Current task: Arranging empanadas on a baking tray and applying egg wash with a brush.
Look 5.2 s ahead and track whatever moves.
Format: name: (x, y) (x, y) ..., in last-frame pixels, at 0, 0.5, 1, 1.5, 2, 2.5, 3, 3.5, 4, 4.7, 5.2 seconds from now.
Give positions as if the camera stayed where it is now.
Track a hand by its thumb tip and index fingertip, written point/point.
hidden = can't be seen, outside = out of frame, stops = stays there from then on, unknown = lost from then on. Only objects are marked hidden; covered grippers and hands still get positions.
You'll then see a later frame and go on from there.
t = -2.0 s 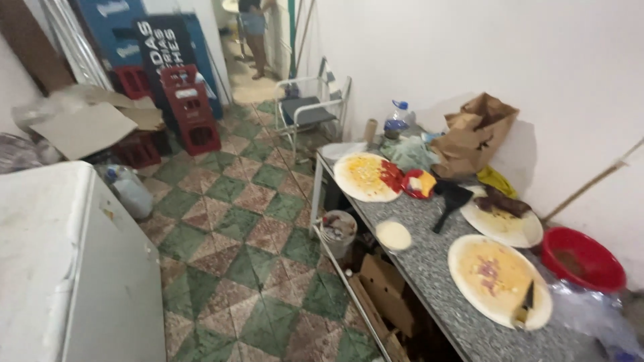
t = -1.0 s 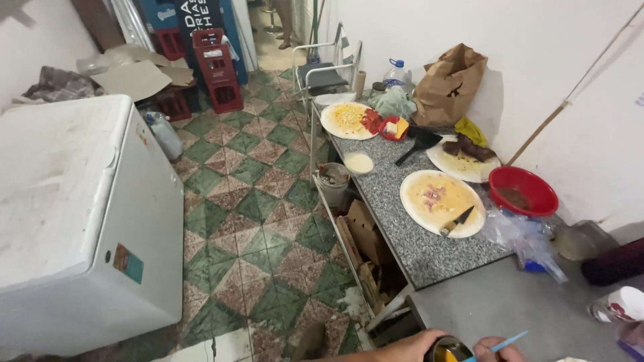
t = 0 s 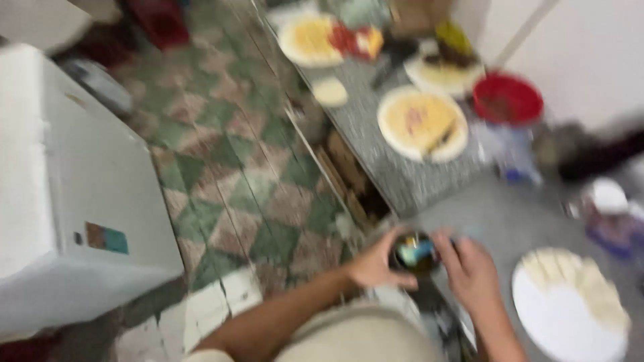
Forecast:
metal cup of egg wash: (413, 254) (402, 246) (401, 238) (450, 270) outside outside outside outside outside outside outside
blue pastry brush: (433, 247) (438, 240) (424, 236) (508, 302) outside outside outside outside outside outside outside
left hand: (419, 289)/(410, 231) (402, 279)/(401, 223) (399, 266)/(403, 215) (448, 302)/(451, 247) outside outside outside outside outside outside outside
right hand: (442, 244)/(447, 257) (436, 232)/(430, 236) (430, 243)/(423, 240) (526, 307)/(515, 308) outside outside outside outside outside outside outside

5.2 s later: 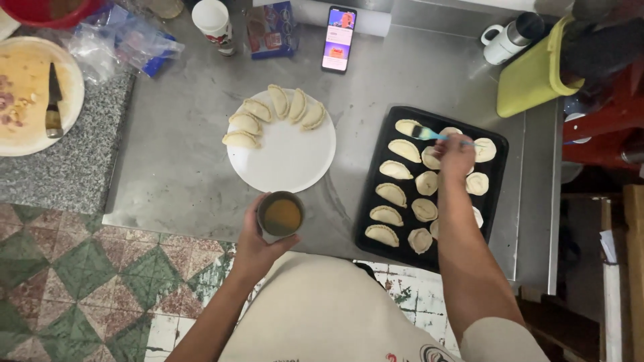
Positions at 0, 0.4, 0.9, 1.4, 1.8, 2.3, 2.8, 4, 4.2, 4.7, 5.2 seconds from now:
metal cup of egg wash: (280, 215) (281, 214) (286, 211) (290, 211) (289, 205) (301, 199) (310, 196) (293, 201) (292, 201) (291, 201) (286, 202)
blue pastry brush: (443, 139) (461, 144) (431, 179) (422, 169) (428, 179) (346, 198) (365, 198) (424, 206) (420, 203) (425, 207) (421, 213)
left hand: (300, 240)/(265, 195) (300, 240)/(267, 194) (303, 236)/(275, 191) (306, 238)/(277, 190) (304, 229)/(279, 182) (314, 227)/(292, 175) (319, 225)/(299, 172) (305, 227)/(284, 178) (305, 227)/(284, 177) (303, 227)/(282, 177) (299, 228)/(277, 178)
right hand: (453, 135)/(450, 134) (466, 142)/(461, 142) (441, 178)/(434, 177) (435, 165)/(430, 168) (439, 176)/(432, 175) (351, 199)/(348, 197) (374, 194)/(373, 198) (432, 207)/(428, 206) (424, 204)/(421, 203) (430, 207)/(428, 208) (426, 210)/(423, 211)

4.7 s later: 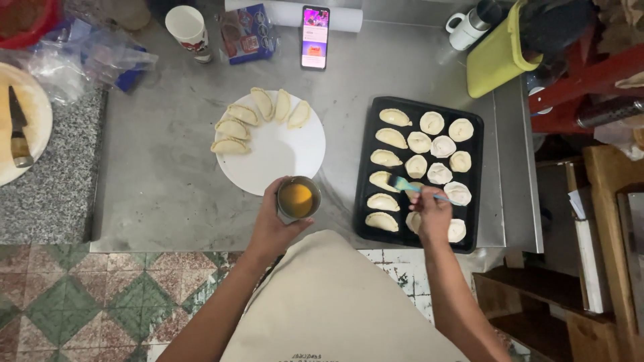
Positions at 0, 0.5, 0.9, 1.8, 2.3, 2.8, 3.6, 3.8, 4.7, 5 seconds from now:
metal cup of egg wash: (298, 198) (293, 200) (293, 203) (294, 198) (302, 190) (325, 190) (311, 199) (311, 199) (303, 205) (296, 206)
blue pastry brush: (420, 190) (416, 196) (415, 211) (333, 194) (355, 181) (383, 189) (428, 214) (411, 208) (412, 235) (427, 239)
left hand: (313, 222)/(285, 176) (309, 224)/(280, 178) (309, 228)/(281, 181) (307, 221)/(279, 176) (315, 216)/(288, 168) (334, 213)/(312, 164) (322, 224)/(300, 177) (322, 225)/(300, 176) (312, 230)/(292, 181) (307, 232)/(286, 183)
right hand: (424, 189)/(422, 190) (421, 193)/(418, 194) (421, 208)/(418, 209) (325, 192)/(323, 196) (365, 173)/(354, 179) (394, 182)/(380, 183) (430, 209)/(421, 208) (419, 205)/(410, 204) (419, 230)/(413, 231) (432, 236)/(424, 236)

